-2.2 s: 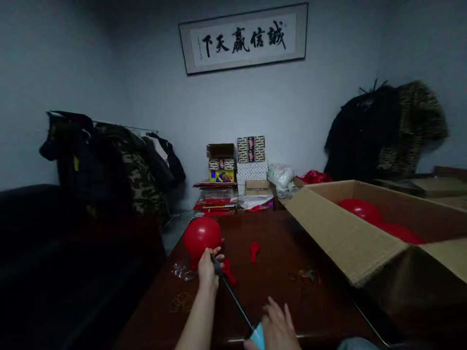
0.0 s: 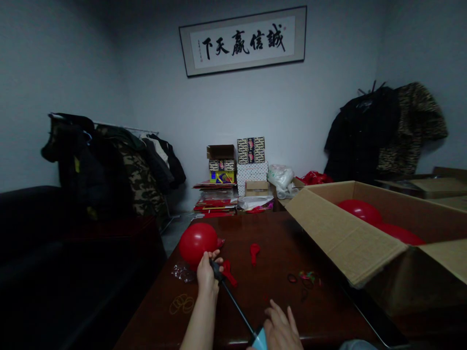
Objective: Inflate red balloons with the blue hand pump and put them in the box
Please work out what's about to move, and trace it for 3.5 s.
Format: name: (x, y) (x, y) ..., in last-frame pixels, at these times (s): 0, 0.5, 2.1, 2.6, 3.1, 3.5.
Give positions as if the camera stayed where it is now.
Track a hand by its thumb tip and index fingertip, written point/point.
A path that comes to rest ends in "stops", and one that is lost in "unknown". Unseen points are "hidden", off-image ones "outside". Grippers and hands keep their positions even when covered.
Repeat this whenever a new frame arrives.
inflated red balloon: (198, 244) (209, 237) (209, 234) (210, 238) (221, 239) (222, 241)
blue hand pump: (247, 323) (246, 306) (250, 312) (244, 301) (247, 296) (243, 294)
left hand: (209, 249)/(211, 256) (220, 248)/(222, 255) (215, 241)/(218, 248) (217, 245)/(219, 251) (227, 248)/(229, 256) (227, 252)/(230, 262)
right hand: (253, 330)/(261, 327) (243, 313)/(251, 302) unknown

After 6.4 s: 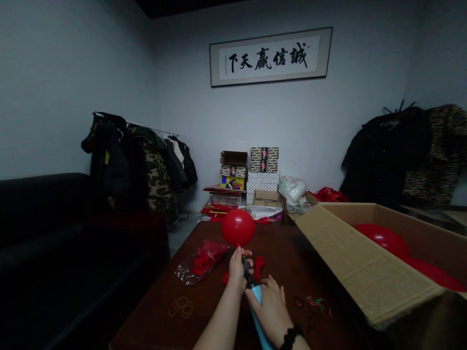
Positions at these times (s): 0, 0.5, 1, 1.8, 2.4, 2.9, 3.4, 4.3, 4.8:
inflated red balloon: (238, 227) (232, 239) (235, 245) (239, 257) (236, 253) (231, 245) (236, 244) (235, 248) (232, 244)
blue hand pump: (255, 297) (254, 318) (260, 326) (254, 319) (252, 318) (251, 319) (255, 316) stops
left hand: (242, 245)/(243, 254) (234, 247)/(235, 254) (237, 253)/(238, 260) (244, 274)/(248, 282) (239, 265)/(241, 274) (235, 254)/(236, 263) (240, 257)/(241, 266) (238, 260)/(239, 268) (236, 253)/(237, 261)
right hand: (250, 291)/(256, 287) (254, 329)/(263, 321) (259, 338)/(268, 329) (253, 319)/(260, 317) unknown

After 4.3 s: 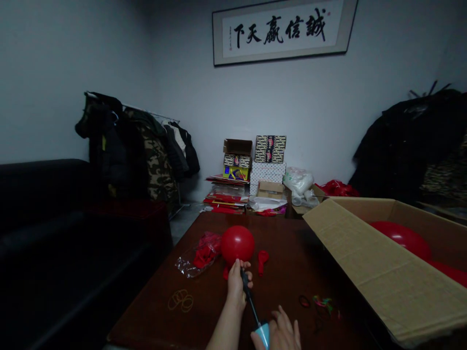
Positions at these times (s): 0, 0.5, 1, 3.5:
inflated red balloon: (237, 244) (235, 240) (239, 239) (229, 237)

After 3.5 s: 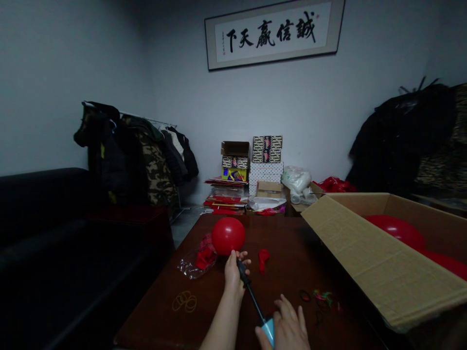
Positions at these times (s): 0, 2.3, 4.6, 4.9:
inflated red balloon: (228, 236) (222, 231) (218, 230) (222, 228)
left hand: (236, 248)/(238, 256) (232, 245)/(234, 254) (226, 240)/(227, 248) (232, 242)/(234, 250)

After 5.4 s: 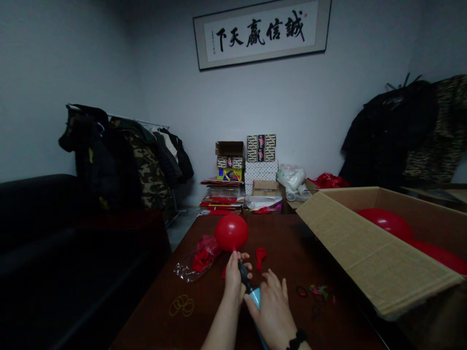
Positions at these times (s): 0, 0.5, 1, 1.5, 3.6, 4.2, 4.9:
inflated red balloon: (231, 232) (226, 234) (213, 236) (219, 233) (220, 239) (228, 240) (210, 229)
blue hand pump: (253, 297) (252, 296) (256, 319) (259, 319) (258, 315) (252, 302) (255, 323)
left hand: (239, 249)/(240, 257) (234, 247)/(236, 254) (221, 245)/(222, 252) (227, 245)/(229, 253) (230, 250)/(232, 259) (236, 254)/(238, 263) (219, 241)/(221, 249)
right hand: (252, 295)/(257, 287) (250, 301)/(256, 293) (255, 333)/(265, 321) unknown

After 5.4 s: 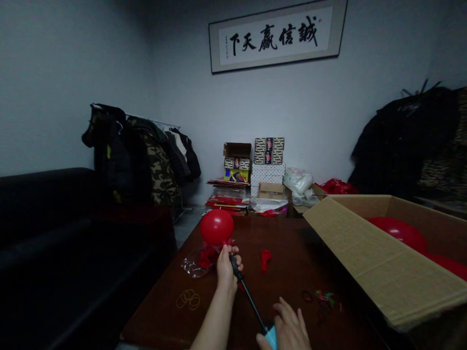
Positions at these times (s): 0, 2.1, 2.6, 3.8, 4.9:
inflated red balloon: (217, 227) (224, 230) (230, 238) (214, 240) (239, 244)
blue hand pump: (260, 321) (261, 326) (254, 309) (254, 334) (262, 315)
left hand: (228, 242)/(230, 250) (231, 247)/(234, 256) (238, 256)/(241, 265) (223, 248)/(223, 256) (245, 262)/(247, 267)

